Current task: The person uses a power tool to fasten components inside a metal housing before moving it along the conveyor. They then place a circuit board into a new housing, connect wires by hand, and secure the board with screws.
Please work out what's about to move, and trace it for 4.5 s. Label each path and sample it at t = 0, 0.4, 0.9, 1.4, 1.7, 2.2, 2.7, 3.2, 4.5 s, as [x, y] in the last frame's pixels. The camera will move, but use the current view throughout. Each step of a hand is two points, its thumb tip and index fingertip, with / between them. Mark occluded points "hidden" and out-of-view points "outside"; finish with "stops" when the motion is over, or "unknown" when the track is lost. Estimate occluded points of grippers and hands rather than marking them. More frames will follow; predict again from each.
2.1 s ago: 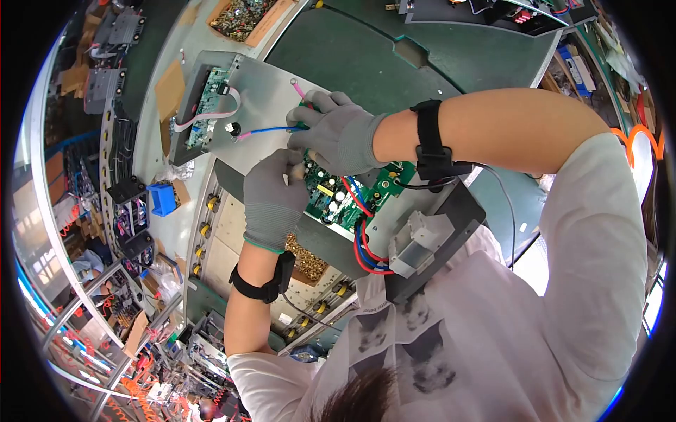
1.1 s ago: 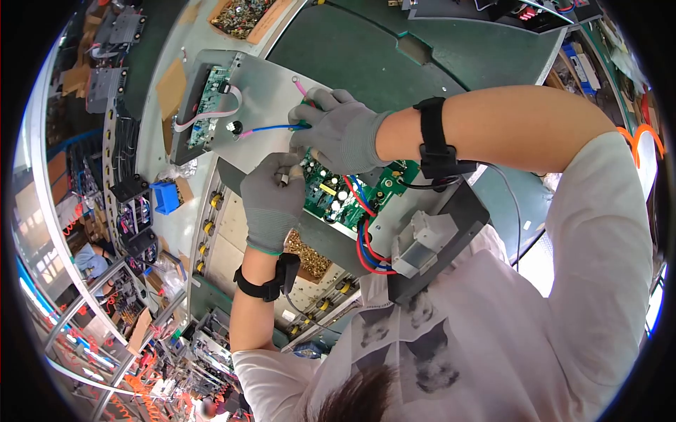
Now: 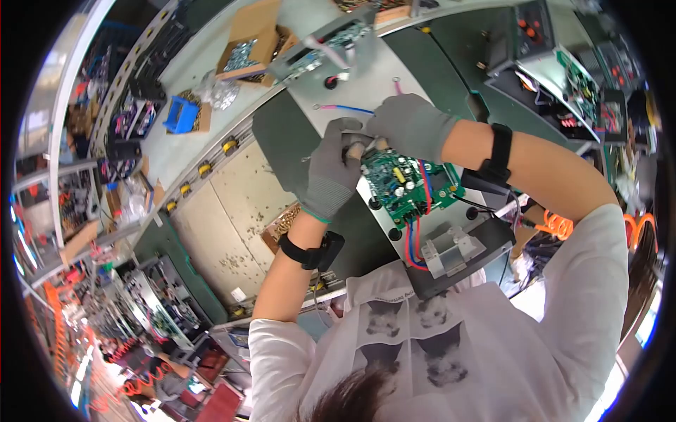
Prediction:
white cable with connector: hidden hidden [380, 196] [395, 179] [383, 182] [363, 200] [364, 149] [380, 142] hidden
left hand: [358, 145]/[354, 127] [360, 213]/[357, 203] [371, 204]/[372, 190] [384, 191]/[381, 179] [374, 182]/[370, 185] [354, 203]/[352, 194] [365, 155]/[358, 139] [376, 148]/[370, 139] [378, 144]/[376, 139]
right hand: [384, 148]/[386, 138] [389, 138]/[381, 137] [367, 145]/[357, 143] [364, 145]/[351, 145] [371, 147]/[353, 146] [374, 144]/[370, 138] [394, 131]/[383, 125] [405, 133]/[389, 127] [410, 138]/[397, 129]

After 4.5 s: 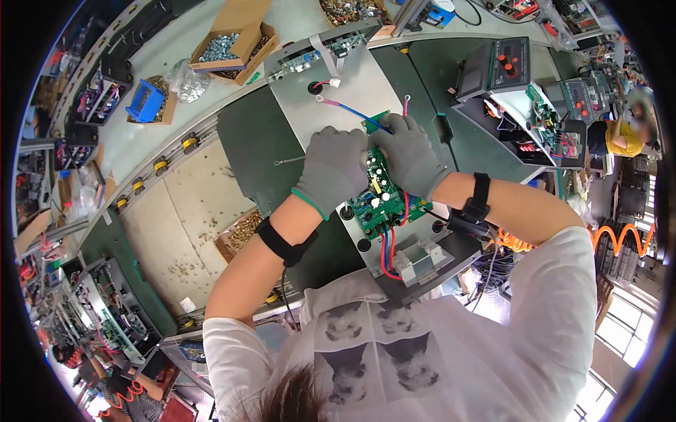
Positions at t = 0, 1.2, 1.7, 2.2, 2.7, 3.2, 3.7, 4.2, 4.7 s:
left hand: [357, 155]/[356, 150] [360, 155]/[364, 149] [362, 152]/[362, 145] [367, 153]/[363, 150] [367, 152]/[364, 145] [309, 124]/[306, 112] [303, 96]/[289, 88] [283, 93]/[265, 81] [274, 81]/[266, 61]
right hand: [387, 152]/[375, 141] [385, 154]/[376, 140] [386, 156]/[376, 143] [386, 156]/[377, 143] [385, 155]/[375, 136] [376, 112]/[372, 102] [327, 98]/[311, 89] [300, 87]/[309, 86] [299, 86]/[303, 86]

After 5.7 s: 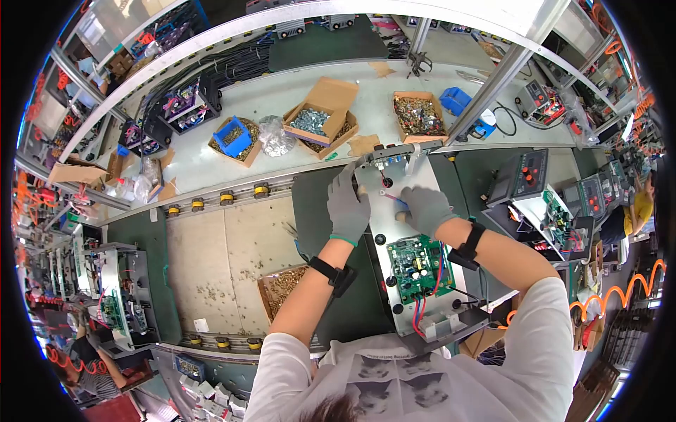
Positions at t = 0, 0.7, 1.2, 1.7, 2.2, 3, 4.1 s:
gray ribbon cable: [414, 160] [413, 166] [417, 171] [416, 195] [412, 211] [406, 193] [400, 188]
red wire with ring terminal: [439, 269] [448, 262] [466, 275] [436, 278] stops
left hand: [361, 187]/[351, 166] [436, 283]/[439, 259] [432, 296]/[448, 278] [398, 265]/[384, 238] [401, 281]/[399, 273] [399, 271]/[386, 245] [369, 260]/[372, 245]
right hand: [404, 214]/[407, 196] [405, 178]/[413, 172] [418, 155]/[417, 159] [424, 258]/[413, 252] [419, 279]/[411, 273] [412, 248]/[411, 246] [412, 246]/[405, 239]

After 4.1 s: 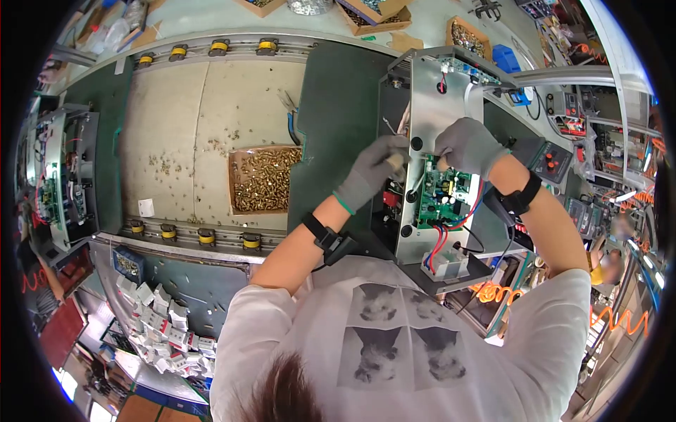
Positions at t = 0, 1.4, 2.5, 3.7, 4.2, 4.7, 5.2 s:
metal housing with green circuit board: [438, 174] [429, 189] [426, 195] [420, 202] stops
gray ribbon cable: [470, 102] [449, 171] stops
blue wire with ring terminal: hidden [485, 192] [491, 241] [474, 246] [472, 247] [442, 264] [419, 255]
red wire with ring terminal: [473, 209] [473, 209] [486, 256] [466, 263] stops
left hand: [405, 164]/[413, 148] [399, 209]/[392, 210] [413, 275]/[420, 260] [429, 265]/[424, 260] [432, 270]/[425, 264] [418, 263]/[419, 262] [386, 243]/[392, 242]
right hand: [449, 168]/[443, 158] [478, 227]/[484, 223] [511, 259]/[505, 255] [471, 279]/[468, 267] [476, 275]/[460, 264] [459, 275]/[457, 262] [471, 275]/[468, 269]

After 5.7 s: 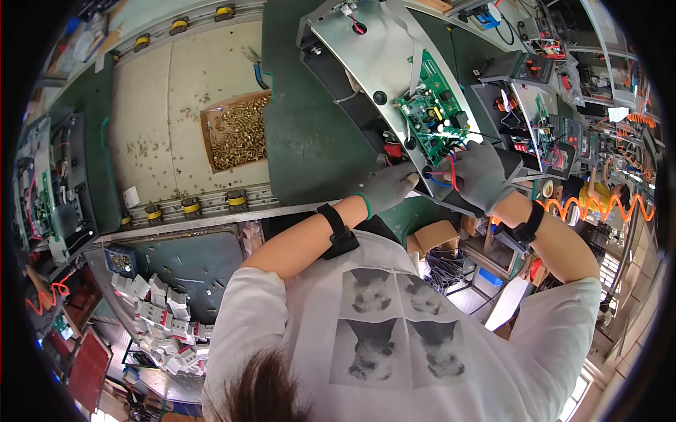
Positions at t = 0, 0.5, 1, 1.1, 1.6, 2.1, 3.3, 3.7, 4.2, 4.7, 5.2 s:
blue wire with ring terminal: [436, 180] [435, 178] [435, 178] [435, 178] [410, 181] [413, 174] [398, 164] [394, 167] [394, 167] hidden hidden
red wire with ring terminal: [470, 150] [472, 152] [441, 174] [439, 173] [408, 183] [415, 172] [398, 160] [394, 163] [394, 163] hidden hidden
thin black wire: hidden hidden hidden hidden hidden hidden hidden [338, 144] [347, 124] [336, 153] [337, 167]
left hand: [417, 182]/[420, 180] [410, 173]/[412, 166] [412, 178]/[421, 166] [414, 174]/[420, 164] [387, 190]/[386, 194] [409, 166]/[401, 167] [385, 168]/[372, 162] [325, 142]/[323, 141] [333, 124]/[338, 131] [327, 137]/[332, 146] [330, 149]/[336, 153]
right hand: [451, 172]/[447, 167] [489, 176]/[482, 165] [454, 177]/[447, 170] [457, 178]/[448, 170] [469, 185]/[464, 172] [466, 179]/[465, 170] [466, 177]/[465, 172] [465, 169]/[463, 165] [467, 177]/[465, 171] [348, 137]/[352, 123] [381, 109]/[387, 101]

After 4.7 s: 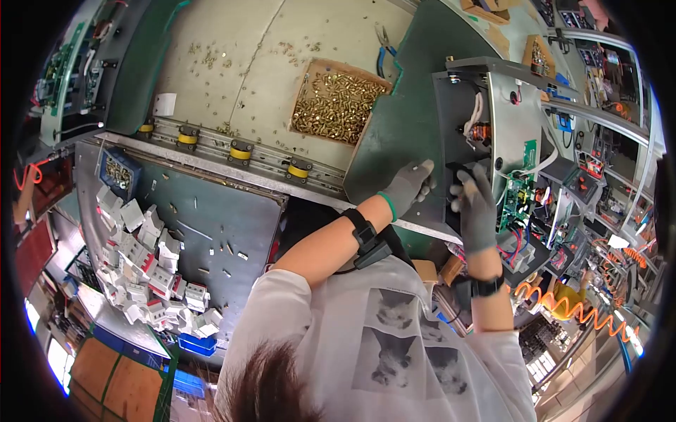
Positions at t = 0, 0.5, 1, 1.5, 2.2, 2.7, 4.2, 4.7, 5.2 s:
thin black wire: [431, 181] [423, 194] [426, 188] [431, 184] [431, 184] [442, 155] [426, 170] hidden hidden
thin red and black lead with white plug: hidden hidden hidden hidden [467, 142] [464, 148] [457, 156] [474, 176] [485, 155]
left hand: [431, 164]/[429, 173] [428, 175]/[427, 180] [430, 168]/[429, 176] [433, 164]/[433, 171] [433, 166]/[435, 172] [442, 155]/[449, 153] [422, 177]/[427, 177] [456, 213]/[482, 201] [480, 173]/[482, 168]
right hand: [468, 183]/[468, 169] [465, 157]/[470, 152] [460, 147]/[468, 149] [466, 146]/[461, 143] [450, 141]/[448, 138] [451, 162]/[458, 156] [436, 155]/[431, 152] [465, 220]/[466, 211] [494, 215]/[498, 207]

